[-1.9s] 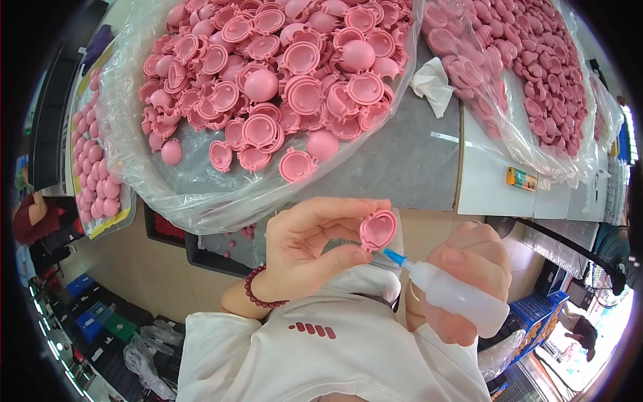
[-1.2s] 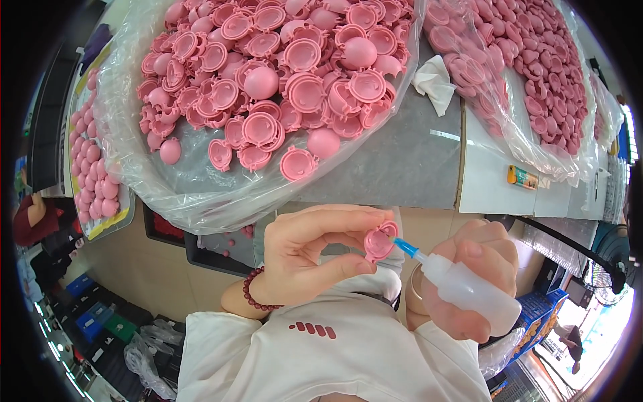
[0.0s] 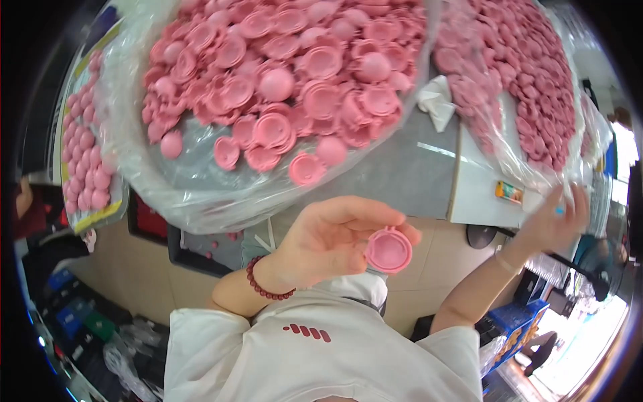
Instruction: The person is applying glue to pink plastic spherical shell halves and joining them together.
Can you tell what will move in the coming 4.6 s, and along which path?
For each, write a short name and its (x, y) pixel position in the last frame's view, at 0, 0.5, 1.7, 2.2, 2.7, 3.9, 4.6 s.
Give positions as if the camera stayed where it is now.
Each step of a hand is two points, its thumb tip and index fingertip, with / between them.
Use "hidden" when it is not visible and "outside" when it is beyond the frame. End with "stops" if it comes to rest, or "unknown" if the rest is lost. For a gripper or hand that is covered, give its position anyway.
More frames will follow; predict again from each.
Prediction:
translucent glue bottle with blue nozzle: (537, 204) (537, 204) (537, 204) (537, 204) (542, 211) (482, 226) (477, 292)
pink rimmed shell half: (388, 250) (393, 264) (379, 237) (371, 243) (335, 229) hidden hidden
pink domed shell half: hidden hidden (390, 235) (379, 247) (338, 234) hidden hidden
pink rimmed shell half: (227, 152) (227, 152) (227, 152) (227, 152) (227, 152) (209, 202) (384, 237)
left hand: (363, 268)/(390, 219) (378, 292)/(387, 239) (367, 257)/(374, 217) (377, 281)/(382, 226) (311, 272)/(362, 194) (208, 210)/(198, 181) (374, 264)/(376, 206)
right hand: (560, 181)/(577, 185) (507, 86)/(511, 72) (387, 246)/(401, 218) (483, 235)/(504, 236) (536, 197)/(543, 194) (484, 247)/(473, 205) (470, 349)/(485, 256)

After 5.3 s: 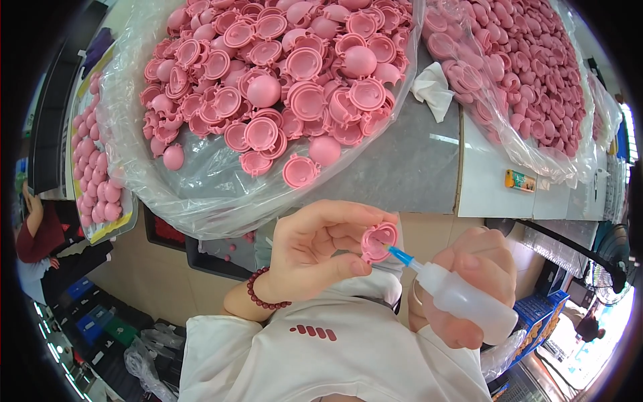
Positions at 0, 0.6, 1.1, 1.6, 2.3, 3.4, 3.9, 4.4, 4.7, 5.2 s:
translucent glue bottle with blue nozzle: (464, 298) (488, 290) (553, 190) (553, 191) (553, 191) (553, 191) (553, 191) (553, 191) (553, 191) (546, 205)
pink rimmed shell half: (379, 242) (375, 234) (368, 247) (381, 253) (371, 239) (382, 238) (381, 231) (374, 238) (365, 250) (352, 247)
pink domed shell half: hidden hidden hidden hidden (523, 121) (395, 237) (390, 233) (380, 243) (366, 255) (352, 251)
left hand: (368, 276)/(366, 217) (371, 259)/(369, 224) (343, 249)/(364, 206) (362, 280)/(372, 219) (349, 268)/(361, 211) (378, 260)/(382, 215) (381, 269)/(385, 209) (381, 270)/(383, 221) (365, 270)/(379, 242) (334, 287)/(373, 224)
right hand: (459, 366)/(464, 248) (480, 355)/(495, 263) (547, 188)/(565, 193) (505, 78)/(505, 58) (524, 120)/(524, 102) (393, 242)/(407, 232) (393, 243)/(406, 233) (429, 251)/(451, 251) (565, 208)/(571, 214) (560, 224)/(555, 191)

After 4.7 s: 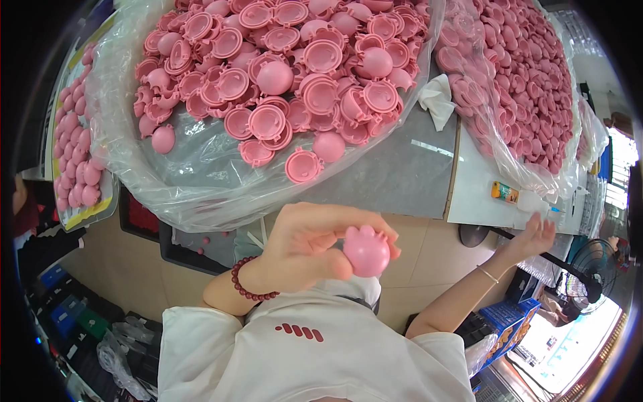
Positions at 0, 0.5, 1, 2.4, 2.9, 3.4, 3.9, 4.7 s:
translucent glue bottle with blue nozzle: (532, 204) (531, 216) (493, 186) (507, 270) (457, 308) (464, 303) (483, 296) hidden
pink rimmed shell half: (366, 249) (356, 246) (78, 148) hidden hidden hidden hidden hidden
pink domed shell half: (368, 254) (357, 249) (81, 150) hidden hidden hidden hidden hidden
pink rimmed shell half: (163, 140) (163, 140) (163, 140) (375, 249) (381, 242) (377, 250) (368, 234) (370, 257)
left hand: (370, 269)/(379, 242) (342, 286)/(375, 223) (86, 152)/(71, 138) (352, 265)/(371, 215) (365, 274)/(370, 213) (363, 281)/(373, 221) (358, 254)/(370, 227) (350, 256)/(372, 224)
right hand: (546, 220)/(551, 227) (543, 234)/(538, 204) (508, 192)/(495, 151) (514, 317)/(516, 260) (446, 372)/(449, 270) (457, 372)/(469, 263) (487, 369)/(523, 283) (517, 129)/(520, 112)

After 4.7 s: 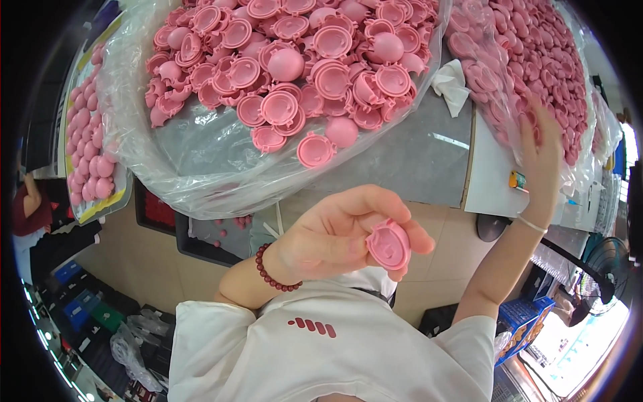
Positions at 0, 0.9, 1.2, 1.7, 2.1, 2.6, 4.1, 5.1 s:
translucent glue bottle with blue nozzle: hidden (550, 195) (550, 195) (550, 195) (550, 195) (550, 195) (501, 178) (459, 261)
pink rimmed shell half: (388, 245) (393, 228) (397, 224) (402, 235) (406, 244) (394, 226) (92, 156) hidden
pink domed shell half: hidden (447, 169) (443, 187) (415, 232) (419, 241) (400, 231) (94, 159) hidden
left hand: (367, 244)/(390, 210) (376, 250)/(389, 187) (383, 248)/(394, 188) (391, 253)/(406, 216) (395, 265)/(409, 221) (407, 271)/(413, 200) (100, 154)/(86, 141) (392, 269)/(396, 230)
right hand: (533, 120)/(536, 102) (467, 171)/(471, 159) (449, 206)/(456, 181) (406, 242)/(428, 217) (397, 253)/(426, 224) (393, 248)/(416, 249) (504, 184)/(491, 155) (459, 298)/(427, 243)

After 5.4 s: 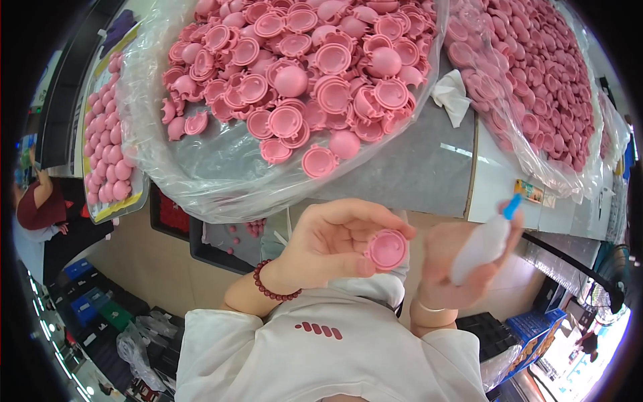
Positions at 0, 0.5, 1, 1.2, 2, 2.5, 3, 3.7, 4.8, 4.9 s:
translucent glue bottle with blue nozzle: (482, 248) (463, 298) (464, 285) (470, 282) (510, 155) stops
pink rimmed shell half: (387, 249) (392, 235) (389, 238) (387, 241) (381, 235) (366, 237) (380, 235) (378, 230) (382, 225) (382, 231)
pink domed shell half: hidden hidden hidden hidden hidden hidden (570, 208) (437, 170) (389, 230) (389, 235)
left hand: (374, 275)/(391, 213) (380, 267)/(379, 207) (376, 275)/(377, 215) (378, 277)/(382, 217) (365, 255)/(374, 216) (332, 248)/(371, 195) (358, 269)/(378, 203) (356, 250)/(379, 195) (386, 268)/(391, 202) (386, 273)/(390, 208)
right hand: (502, 273)/(483, 206) (451, 367)/(456, 263) (455, 354)/(457, 245) (468, 354)/(466, 250) (503, 165)/(528, 151) (550, 141)/(552, 124) (570, 199)/(580, 179) (439, 187)/(446, 162) (410, 251)/(426, 256) (463, 233)/(478, 239)

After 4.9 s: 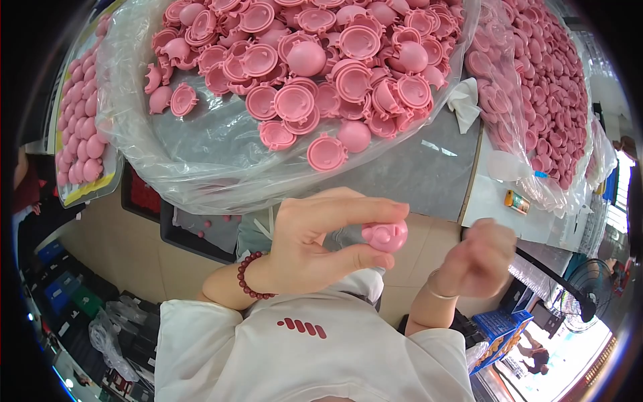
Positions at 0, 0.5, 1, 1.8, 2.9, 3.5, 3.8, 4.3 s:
translucent glue bottle with blue nozzle: (508, 166) (508, 169) (498, 191) (496, 200) (501, 277) (464, 314) (475, 306) (468, 302)
pink rimmed shell half: (384, 233) (371, 262) (372, 249) hidden hidden hidden hidden hidden
pink domed shell half: (391, 237) (373, 267) (373, 252) hidden hidden hidden hidden hidden
pink rimmed shell half: (183, 100) (183, 100) (183, 100) (181, 94) (386, 255) (387, 240) (389, 240) (376, 237)
left hand: (385, 276)/(394, 209) (362, 312)/(390, 244) (374, 297)/(386, 235) (177, 112)/(173, 92) (378, 272)/(404, 237) (373, 265)/(382, 204) (374, 270)/(384, 205) (363, 271)/(374, 212)
right hand: (460, 239)/(475, 246) (504, 174)/(515, 171) (506, 193)/(495, 175) (504, 201)/(492, 181) (503, 291)/(510, 231) (433, 364)/(451, 278) (467, 364)/(469, 262) (459, 358)/(460, 256)

